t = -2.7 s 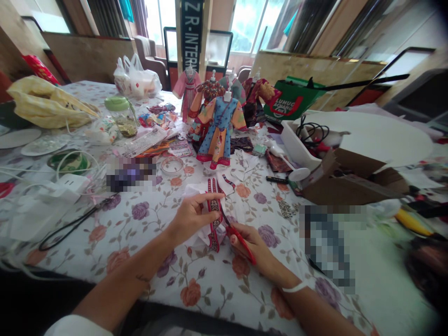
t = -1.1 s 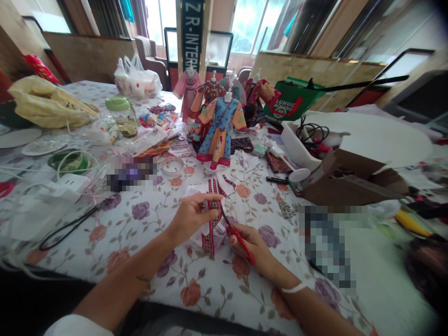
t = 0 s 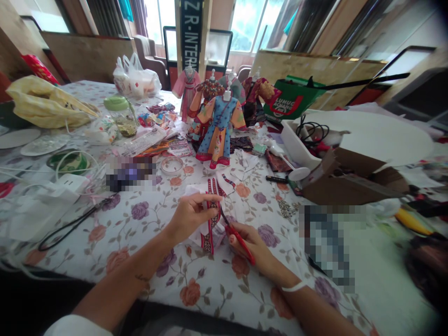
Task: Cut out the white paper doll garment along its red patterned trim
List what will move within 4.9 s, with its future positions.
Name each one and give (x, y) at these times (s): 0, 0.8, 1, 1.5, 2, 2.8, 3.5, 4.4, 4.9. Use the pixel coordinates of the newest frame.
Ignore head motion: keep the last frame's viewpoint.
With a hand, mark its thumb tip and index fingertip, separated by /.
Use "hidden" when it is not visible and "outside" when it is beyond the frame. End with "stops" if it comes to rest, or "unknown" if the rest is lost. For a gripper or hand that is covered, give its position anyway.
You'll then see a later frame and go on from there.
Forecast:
red-handled scissors: (234, 232) (233, 234) (233, 233) (233, 233) (233, 232) (234, 232) (233, 228) (226, 236) (218, 203)
white paper doll garment with red patterned trim: (209, 224) (208, 223) (208, 223) (207, 223) (206, 224) (208, 225) (202, 218) (184, 197) (175, 196)
left hand: (218, 210)/(221, 199) (218, 208)/(220, 196) (217, 207)/(220, 195) (218, 210)/(220, 196) (219, 210)/(221, 196) (220, 210)/(222, 196) (207, 194)/(207, 178) (216, 198)/(226, 210) (197, 178)/(209, 185)
right hand: (227, 233)/(235, 244) (225, 234)/(237, 244) (225, 234)/(238, 244) (226, 234)/(234, 243) (225, 233)/(234, 242) (225, 232)/(230, 242) (223, 228)/(235, 240) (222, 227)/(220, 244) (238, 198)/(231, 198)

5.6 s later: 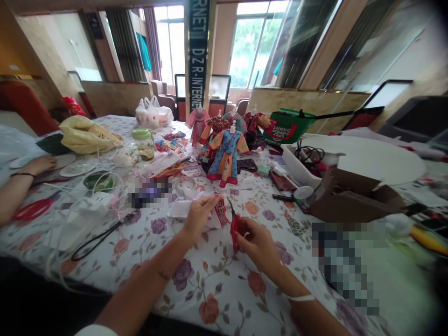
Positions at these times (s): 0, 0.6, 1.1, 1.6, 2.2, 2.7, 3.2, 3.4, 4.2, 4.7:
red-handled scissors: (234, 228) (238, 240) (237, 240) (235, 239) (235, 239) (242, 238) (241, 240) stops
left hand: (220, 196)/(224, 196) (222, 208)/(220, 197) (224, 211)/(222, 198) (227, 214)/(225, 202) (225, 213)/(227, 204) (233, 207)/(234, 198) (234, 212)/(232, 201) (233, 212)/(231, 201) (236, 214)/(233, 202) (237, 214)/(234, 202)
right hand: (233, 229)/(232, 226) (231, 228)/(229, 246) (229, 229)/(227, 248) (228, 228)/(227, 245) (228, 228)/(229, 246) (236, 228)/(236, 249) stops

